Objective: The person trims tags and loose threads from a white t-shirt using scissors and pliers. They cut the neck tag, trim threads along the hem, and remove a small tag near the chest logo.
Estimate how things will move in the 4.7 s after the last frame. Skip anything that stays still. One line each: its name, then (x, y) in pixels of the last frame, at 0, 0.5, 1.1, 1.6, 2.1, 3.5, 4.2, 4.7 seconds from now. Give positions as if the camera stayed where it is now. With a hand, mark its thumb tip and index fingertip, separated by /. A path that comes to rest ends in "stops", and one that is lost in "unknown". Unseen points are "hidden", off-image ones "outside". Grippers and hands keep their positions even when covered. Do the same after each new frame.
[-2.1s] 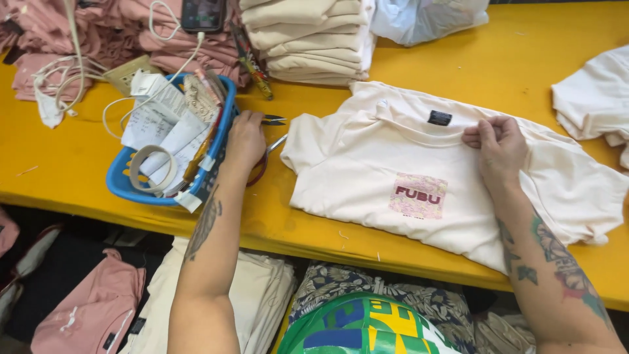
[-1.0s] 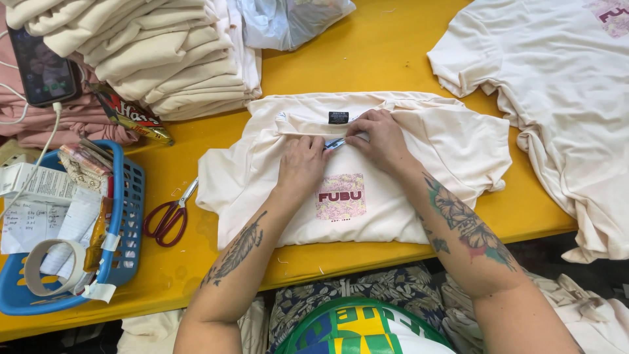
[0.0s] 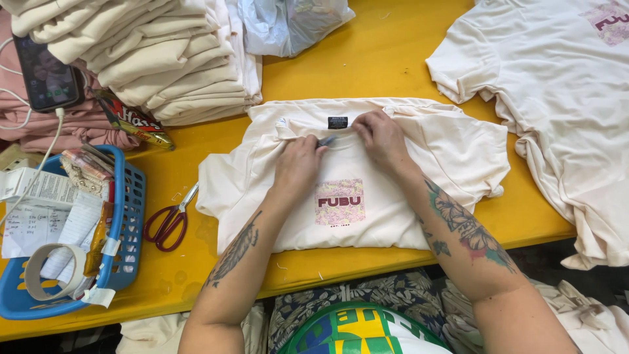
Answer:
right hand: (355, 125)/(357, 127) (346, 146)/(352, 142) (347, 152)/(349, 148) (345, 152)/(347, 144) (341, 154)/(345, 132) (345, 130)/(346, 130) (344, 126)/(346, 128) (345, 124)/(349, 125)

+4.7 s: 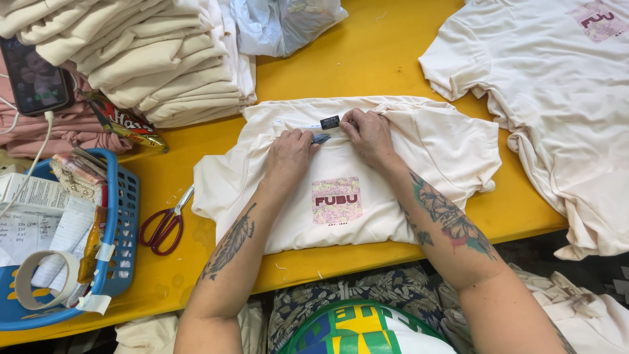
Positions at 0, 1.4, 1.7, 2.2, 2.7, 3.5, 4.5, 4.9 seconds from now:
cream FUBU t-shirt: (344, 174) (376, 141) (411, 136) (314, 148) (332, 191) (311, 195) (317, 194) (320, 196)
black thread snips: (318, 139) hidden (159, 192) (159, 192) (159, 192) (159, 192) (150, 178) (172, 168)
left hand: (316, 142)/(310, 141) (239, 170)/(234, 174) (145, 40)/(149, 49) (87, 153)/(92, 134) (362, 199)/(363, 192) (350, 172)/(351, 162) (164, 181)/(164, 174) (178, 170)/(166, 166)
right hand: (341, 122)/(345, 123) (521, 154)/(533, 176) outside (517, 189)/(508, 195) (458, 186)/(468, 183) (430, 193)/(436, 172) (379, 219)/(404, 172) (384, 216)/(407, 175)

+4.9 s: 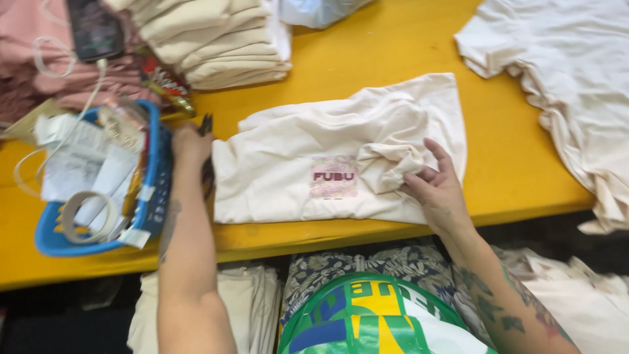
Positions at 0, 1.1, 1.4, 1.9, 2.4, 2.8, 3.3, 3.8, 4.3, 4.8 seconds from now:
black thread snips: (205, 127) (378, 188) (381, 187) (378, 187) (368, 181) (366, 179) (362, 181) (353, 161) (328, 158) (332, 160)
left hand: (207, 133)/(197, 129) (375, 199)/(367, 186) (376, 198)/(369, 188) (386, 193)/(379, 181) (376, 188)/(377, 186) (376, 189)/(375, 187) (376, 185)/(378, 173) (364, 163)/(368, 165) (343, 161)/(346, 163) (346, 164)/(349, 166)
right hand: (405, 179)/(429, 142) (394, 191)/(422, 146) (393, 190)/(421, 146) (394, 183)/(424, 141) (392, 184)/(424, 141) (390, 183)/(421, 139) (391, 183)/(407, 143) (375, 200)/(389, 144) (380, 186)/(379, 173) (380, 186)/(376, 183)

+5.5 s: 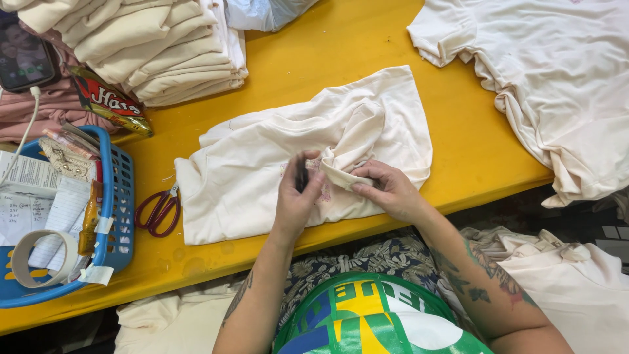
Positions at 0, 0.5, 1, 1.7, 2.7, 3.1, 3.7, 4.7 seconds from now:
cream FUBU t-shirt: (308, 152) (308, 153) (308, 154) (307, 153) (307, 155) (304, 164) (283, 165) (280, 165)
black thread snips: (302, 175) (314, 184) (309, 178) (306, 179) (301, 175) (257, 147) (254, 172) (254, 172)
left hand: (324, 175)/(323, 159) (331, 182)/(326, 182) (330, 179)/(325, 181) (329, 183)/(324, 181) (321, 172)/(317, 169) (264, 158)/(245, 134) (26, 277)/(23, 265) (49, 286)/(52, 283)
right hand: (352, 188)/(345, 178) (348, 196)/(353, 200) (350, 192)/(351, 198) (351, 187)/(354, 187) (359, 178)/(347, 177) (353, 136)/(350, 136) (151, 221)/(153, 221) (267, 119)/(266, 118)

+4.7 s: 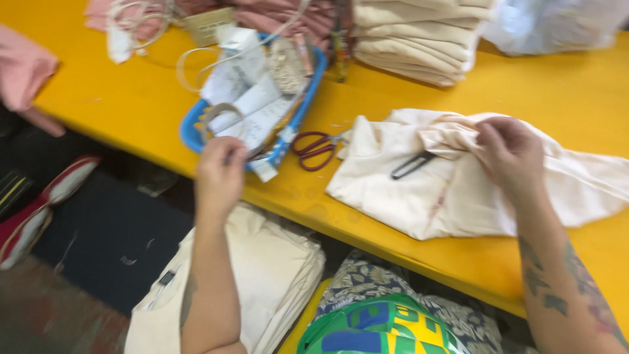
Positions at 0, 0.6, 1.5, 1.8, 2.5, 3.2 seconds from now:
cream FUBU t-shirt: (467, 177) (471, 180) (491, 176) (499, 182) stops
left hand: (241, 149)/(243, 148) (413, 148)/(402, 130) (441, 146)/(431, 127) (470, 169)/(476, 133) (467, 191)/(490, 175) (497, 204)/(498, 201)
right hand: (483, 129)/(480, 127) (479, 170)/(495, 157) (461, 172)/(465, 165) (478, 181)/(476, 143) (513, 207)/(518, 206) (502, 192)/(481, 209)

